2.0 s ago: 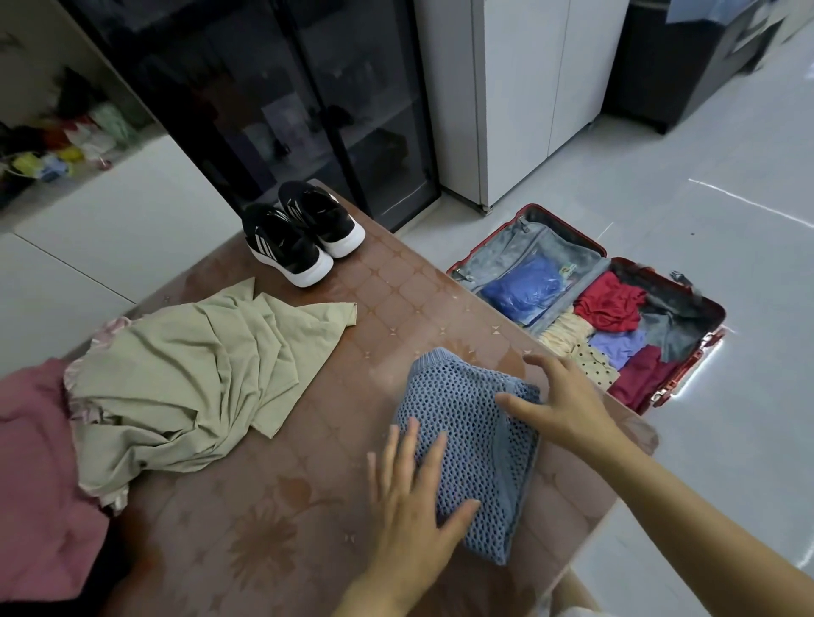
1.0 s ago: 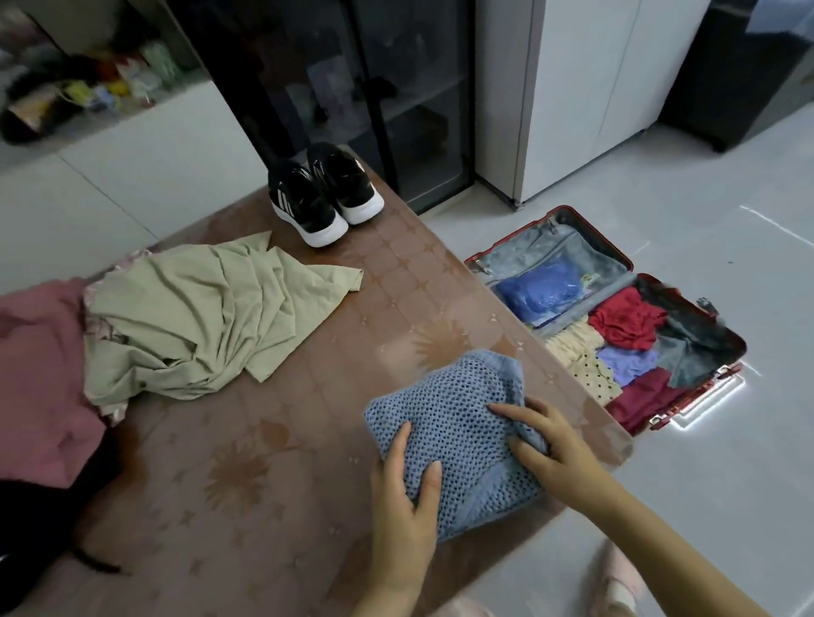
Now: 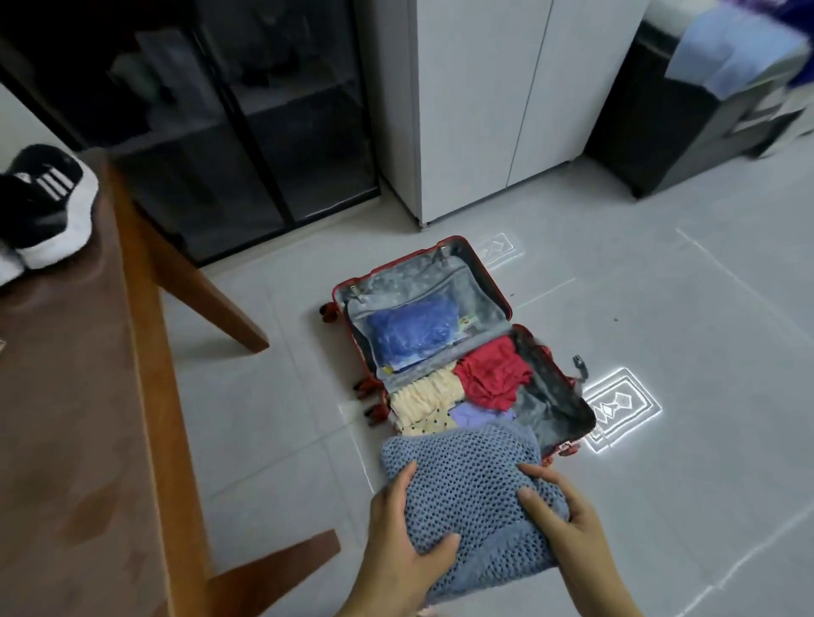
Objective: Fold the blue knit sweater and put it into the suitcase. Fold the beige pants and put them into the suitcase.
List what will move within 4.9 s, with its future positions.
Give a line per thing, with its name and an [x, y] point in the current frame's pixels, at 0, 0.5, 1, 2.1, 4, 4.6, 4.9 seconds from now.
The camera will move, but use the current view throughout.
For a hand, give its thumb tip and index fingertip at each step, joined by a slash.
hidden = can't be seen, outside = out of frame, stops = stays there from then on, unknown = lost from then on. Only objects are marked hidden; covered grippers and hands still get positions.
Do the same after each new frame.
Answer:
blue knit sweater: [473, 506] [534, 453] [534, 426] [521, 400] hidden hidden hidden
left hand: [460, 539]/[419, 459] [532, 463]/[492, 429] [531, 429]/[507, 417] [524, 416]/[512, 403] [163, 329]/[134, 304] outside outside
right hand: [521, 500]/[514, 471] [555, 438]/[558, 433] [538, 408]/[543, 406] [530, 408]/[524, 392] [306, 359]/[276, 317] outside outside

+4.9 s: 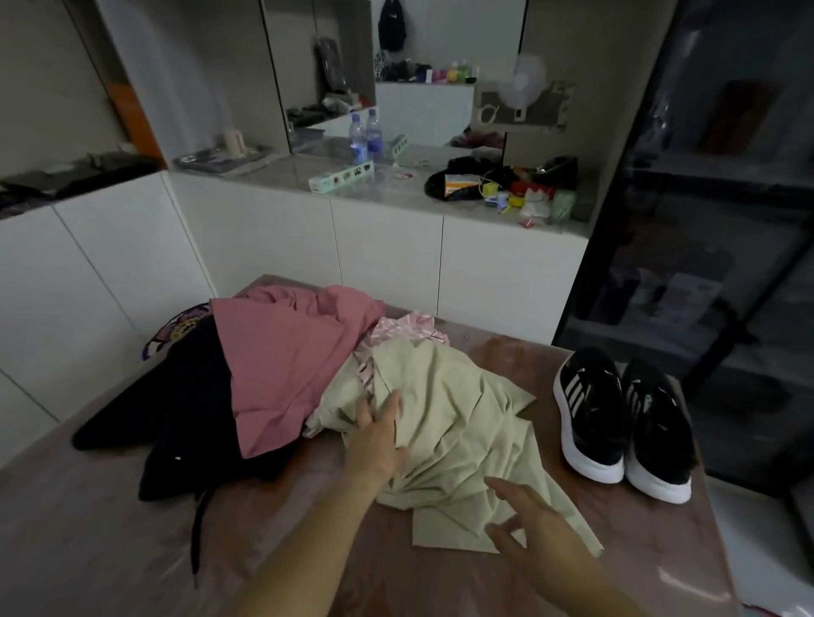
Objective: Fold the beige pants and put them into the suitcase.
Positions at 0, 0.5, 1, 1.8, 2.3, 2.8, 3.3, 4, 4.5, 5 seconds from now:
beige pants: [448, 439] [449, 518] [488, 609] outside outside outside outside hidden hidden hidden
left hand: [407, 441]/[394, 387] [443, 593]/[439, 601] [426, 545]/[404, 490] outside outside outside/[609, 578] outside outside unknown
right hand: [481, 523]/[481, 480] [455, 483]/[498, 421] outside outside/[499, 567] outside outside outside unknown

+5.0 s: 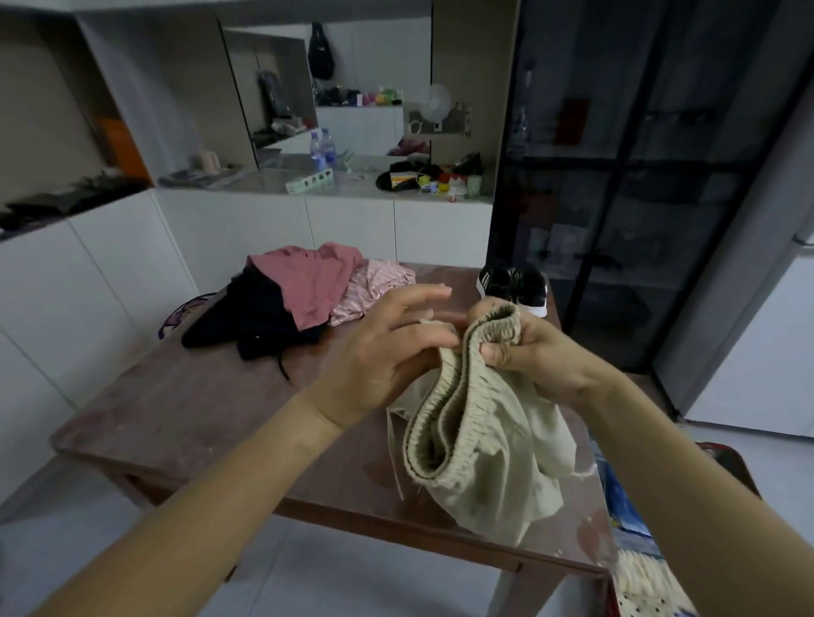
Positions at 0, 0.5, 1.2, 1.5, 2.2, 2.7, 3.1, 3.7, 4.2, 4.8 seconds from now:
beige pants: [493, 439] [466, 410] [400, 380] [396, 378] [520, 380] [436, 408] [385, 416] [388, 430] [401, 451] [398, 437]
left hand: [454, 346]/[458, 330] [458, 331]/[440, 320] [307, 259]/[310, 240] [249, 244]/[251, 237] [365, 288]/[364, 278] [270, 312]/[268, 321] [228, 340]/[226, 348] [422, 406]/[427, 372] [427, 393]/[419, 396] [389, 370]/[391, 371]
right hand: [471, 354]/[464, 334] [429, 338]/[447, 286] [465, 399]/[475, 386] [499, 399]/[527, 395] [637, 328]/[639, 330] [512, 343]/[511, 341] [431, 348]/[435, 349] [521, 440]/[535, 409] [551, 481]/[520, 398] [532, 419]/[544, 410]

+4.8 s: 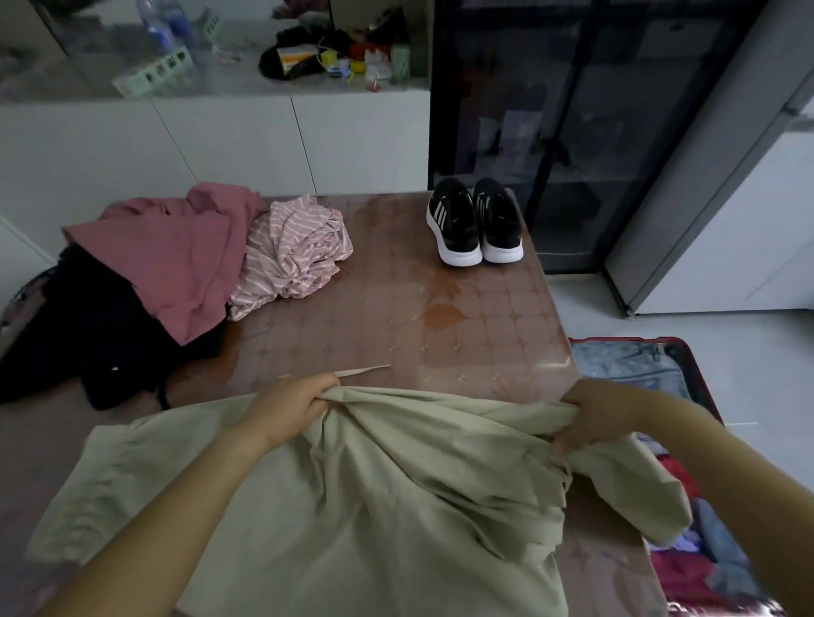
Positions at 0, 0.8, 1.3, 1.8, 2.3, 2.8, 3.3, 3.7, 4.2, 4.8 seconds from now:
beige pants: [362, 496] [369, 469] [312, 478] [273, 494] [304, 470] [330, 468] [330, 466] [330, 476] [369, 482] [378, 475]
left hand: [330, 398]/[334, 392] [210, 463]/[194, 428] [142, 442]/[125, 407] [382, 401]/[389, 357] [341, 331]/[349, 338] [363, 357]/[358, 369] [369, 372]/[354, 345] [369, 412]/[344, 372] [404, 405]/[378, 360] [559, 397]/[507, 366]
right hand: [546, 448]/[555, 424] [476, 452]/[477, 405] [450, 469]/[467, 472] [418, 403]/[420, 405] [549, 450]/[565, 438] [645, 410]/[644, 418] [606, 403]/[646, 405] [639, 416]/[647, 422] [610, 487]/[628, 499] [529, 466]/[514, 416]

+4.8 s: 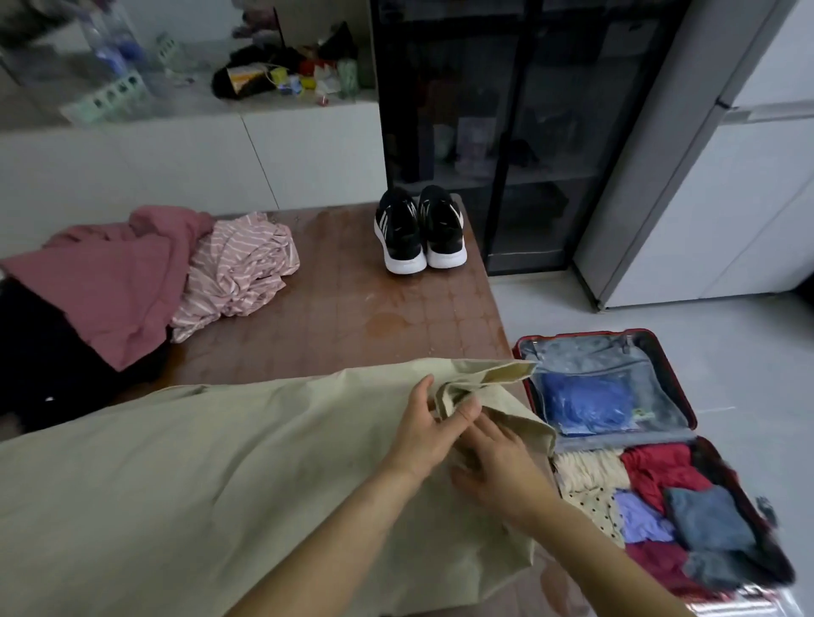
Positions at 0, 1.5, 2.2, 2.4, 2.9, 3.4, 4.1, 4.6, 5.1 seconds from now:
beige pants: [305, 490] [208, 492] [170, 479] [169, 481] [198, 499] [156, 500] [128, 480] [143, 479] [160, 479]
left hand: [477, 400]/[436, 372] [45, 441]/[26, 430] [282, 415]/[268, 430] [233, 421]/[221, 445] [43, 511]/[47, 536] [246, 470]/[260, 432] [137, 340]/[135, 367] [111, 354]/[119, 375] [112, 372]/[95, 398]
right hand: [453, 470]/[443, 422] [365, 394]/[361, 394] [365, 370]/[364, 368] [366, 306]/[359, 302] [204, 343]/[188, 337] [328, 427]/[334, 390] [229, 420]/[251, 395] [263, 370]/[263, 388] [279, 364]/[279, 364]

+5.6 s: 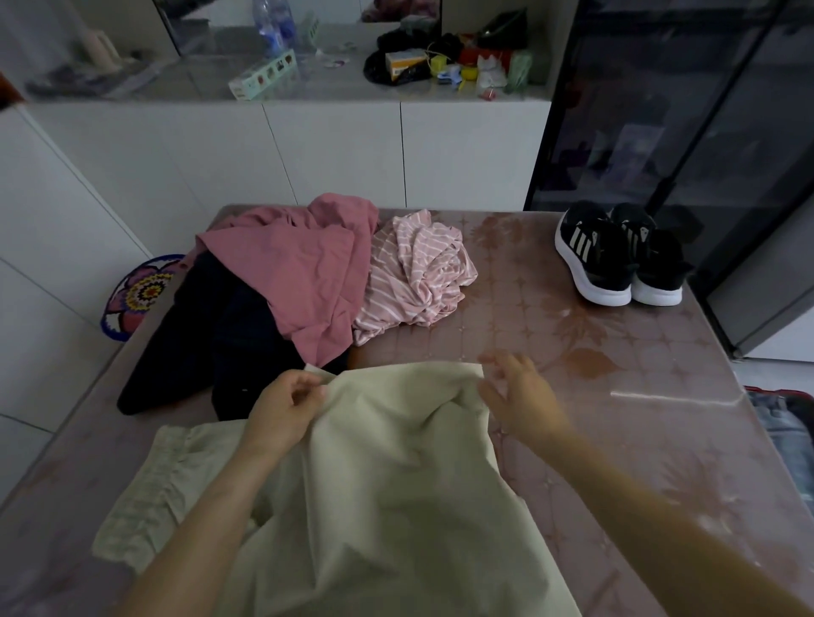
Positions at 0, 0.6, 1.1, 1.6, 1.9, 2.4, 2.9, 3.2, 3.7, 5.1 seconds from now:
beige pants: [356, 502] [356, 528] [351, 532] [344, 570] [374, 541] [499, 521] [503, 511] [478, 503] [474, 506] [481, 530]
left hand: [327, 385]/[325, 380] [356, 388]/[349, 387] [333, 519]/[324, 510] [496, 505]/[500, 451] [595, 510]/[572, 385] [546, 457]/[499, 390] [529, 480]/[474, 432] [475, 498]/[417, 451] [401, 502]/[360, 463] [523, 481]/[504, 441]
right hand: [479, 380]/[478, 359] outside/[566, 605] [506, 543]/[503, 535] [449, 471]/[451, 450] [588, 457]/[571, 454] outside outside [806, 424]/[796, 427] [730, 449]/[724, 425] [653, 428]/[625, 415]

